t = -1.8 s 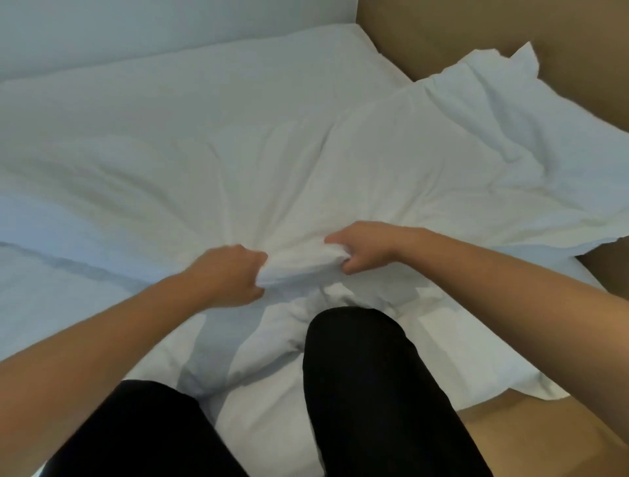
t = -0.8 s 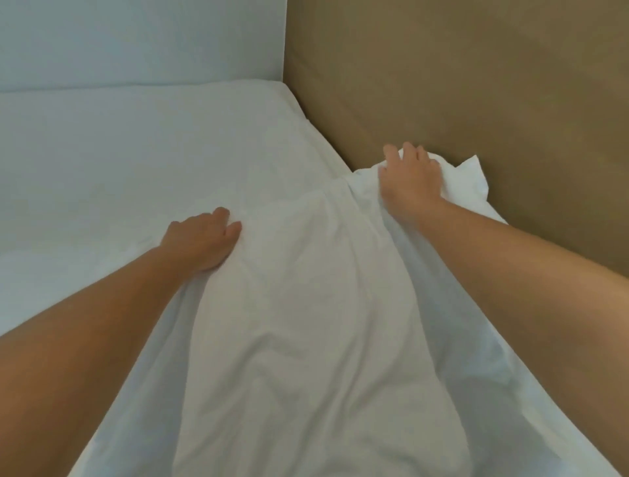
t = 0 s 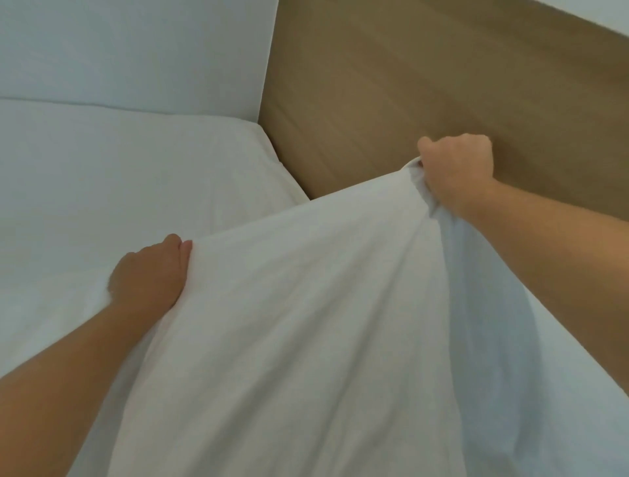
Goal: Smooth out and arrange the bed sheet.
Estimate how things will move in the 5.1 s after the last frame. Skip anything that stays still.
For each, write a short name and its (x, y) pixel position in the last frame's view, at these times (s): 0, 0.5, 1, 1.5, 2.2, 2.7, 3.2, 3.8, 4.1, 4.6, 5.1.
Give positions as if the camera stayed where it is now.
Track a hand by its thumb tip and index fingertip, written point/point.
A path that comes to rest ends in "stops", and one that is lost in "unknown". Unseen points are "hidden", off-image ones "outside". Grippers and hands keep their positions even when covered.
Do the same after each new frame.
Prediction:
white duvet: (305, 339) (276, 360) (193, 416) outside hidden hidden outside outside outside outside outside
left hand: (183, 240)/(171, 260) (202, 274)/(189, 251) (58, 414)/(55, 366) unknown
right hand: (444, 160)/(433, 161) (330, 270)/(334, 248) (257, 325)/(271, 290) unknown

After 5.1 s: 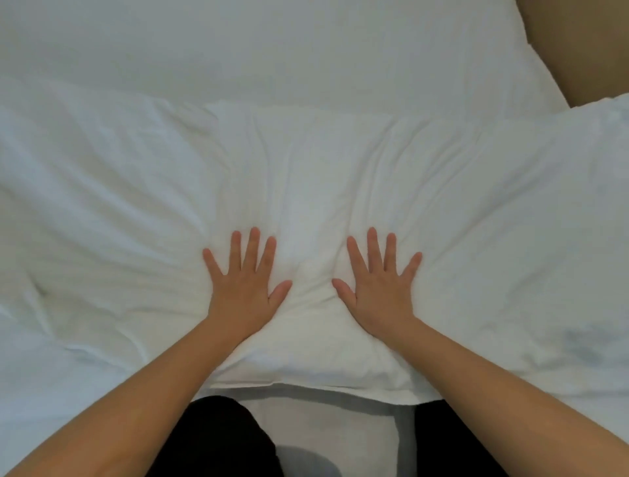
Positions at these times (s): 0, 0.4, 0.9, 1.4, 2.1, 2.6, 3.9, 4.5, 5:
white duvet: (314, 246) (296, 247) (230, 232) (105, 222) outside outside outside outside outside
left hand: (286, 276)/(266, 236) (282, 357)/(237, 302) (127, 402)/(148, 340) outside outside outside outside outside outside
right hand: (337, 275)/(356, 235) (311, 358)/(353, 298) (292, 394)/(329, 324) (33, 392)/(114, 292) outside outside outside outside outside

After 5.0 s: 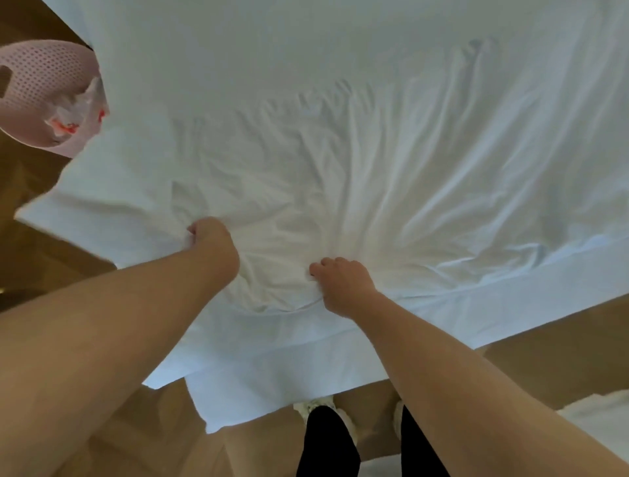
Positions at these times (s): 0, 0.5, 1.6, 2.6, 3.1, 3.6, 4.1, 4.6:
white duvet: (383, 197) (396, 205) (293, 228) (283, 226) (303, 233) (307, 238) (316, 236) (313, 237)
left hand: (209, 257)/(210, 250) (230, 376)/(218, 352) (93, 146)/(94, 166) (129, 156)/(120, 137) (234, 198)/(226, 174) (191, 274)/(166, 257) (137, 384)/(125, 392) (135, 345)/(114, 359)
right hand: (329, 286)/(312, 267) (370, 344)/(339, 311) (258, 148)/(258, 118) (225, 163)/(227, 137) (278, 180)/(279, 153) (299, 255)/(298, 229) (293, 303)/(295, 269) (292, 304)/(292, 267)

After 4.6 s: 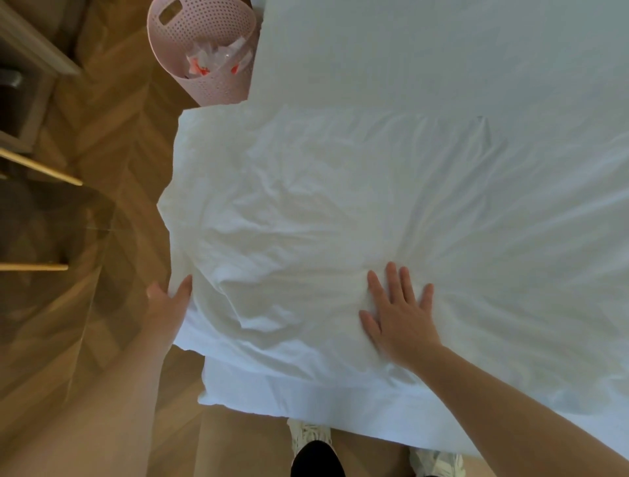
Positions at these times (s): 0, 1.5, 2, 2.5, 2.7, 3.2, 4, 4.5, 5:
white duvet: (413, 251) (388, 248) (397, 242) (404, 250) (399, 253) (381, 242) (392, 251) (379, 248) (429, 237)
left hand: (193, 276)/(167, 279) (142, 186)/(145, 206) (141, 256)/(140, 272) (204, 156)/(170, 149) (214, 133)/(201, 130) (305, 163)/(304, 136) (209, 243)/(191, 257) (232, 244)/(219, 257) (259, 233)/(241, 233)
right hand: (365, 310)/(371, 272) (315, 266)/(321, 230) (315, 269)/(318, 232) (326, 226)/(328, 187) (328, 187)/(333, 152) (347, 181)/(355, 151) (241, 296)/(250, 242) (250, 290)/(263, 239) (294, 199)/(283, 214)

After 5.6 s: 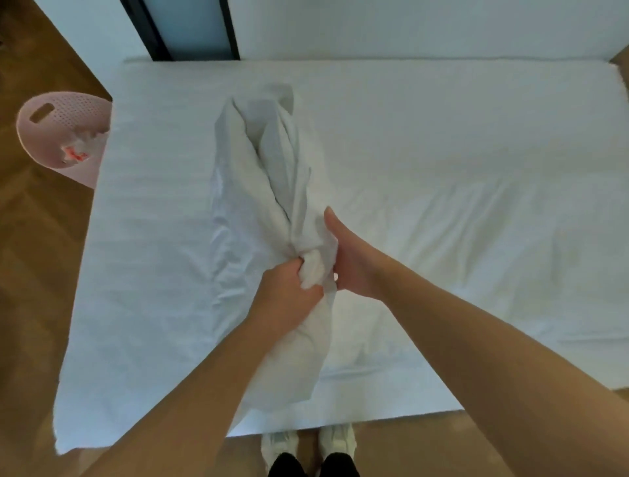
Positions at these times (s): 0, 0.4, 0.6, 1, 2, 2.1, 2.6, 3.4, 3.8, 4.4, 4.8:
white duvet: (383, 256) (502, 262) (568, 254) (528, 256) (505, 248) (505, 246) (523, 251) (514, 259) (492, 257) (434, 287) (428, 286)
left hand: (320, 281)/(315, 271) (468, 292)/(465, 290) (575, 269)/(572, 265) (504, 301)/(487, 277) (425, 326)/(409, 295) (425, 328)/(408, 297) (429, 353)/(419, 305) (374, 377)/(362, 350) (357, 329)/(328, 318) (315, 316)/(304, 318) (310, 313)/(299, 320)
right hand: (324, 209)/(296, 233) (461, 203)/(424, 223) (567, 189)/(525, 210) (539, 261)/(537, 260) (550, 283)/(555, 292) (549, 300)/(547, 305) (595, 313)/(606, 321) (568, 349)/(582, 345) (433, 345)/(417, 354) (340, 353)/(328, 347) (319, 344)/(319, 341)

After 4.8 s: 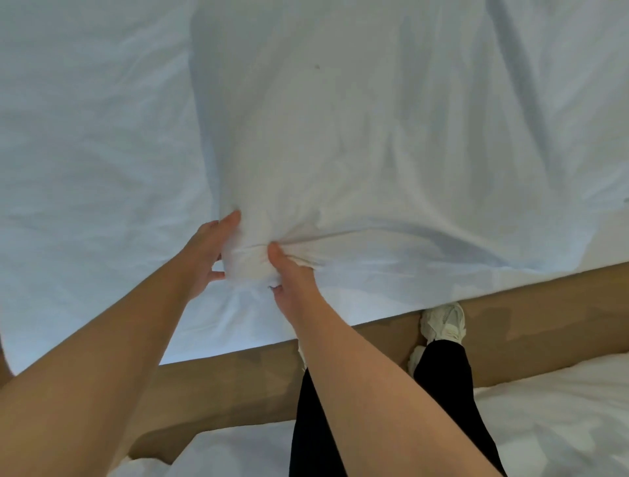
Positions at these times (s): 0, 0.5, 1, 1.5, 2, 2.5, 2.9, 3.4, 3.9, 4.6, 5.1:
white duvet: (413, 138) (459, 113) (492, 91) (463, 105) (456, 104) (472, 102) (485, 103) (467, 116) (422, 112) (385, 117) (397, 125)
left hand: (240, 207)/(238, 222) (310, 170)/(260, 131) (432, 88)/(408, 42) outside outside outside outside (419, 3)/outside outside (281, 39)/(252, 8) (327, 158)/(307, 128)
right hand: (263, 248)/(270, 245) (438, 187)/(442, 217) (504, 60)/(515, 61) outside outside outside outside outside/(508, 6) outside/(460, 1) (380, 22)/outside (397, 134)/(394, 102)

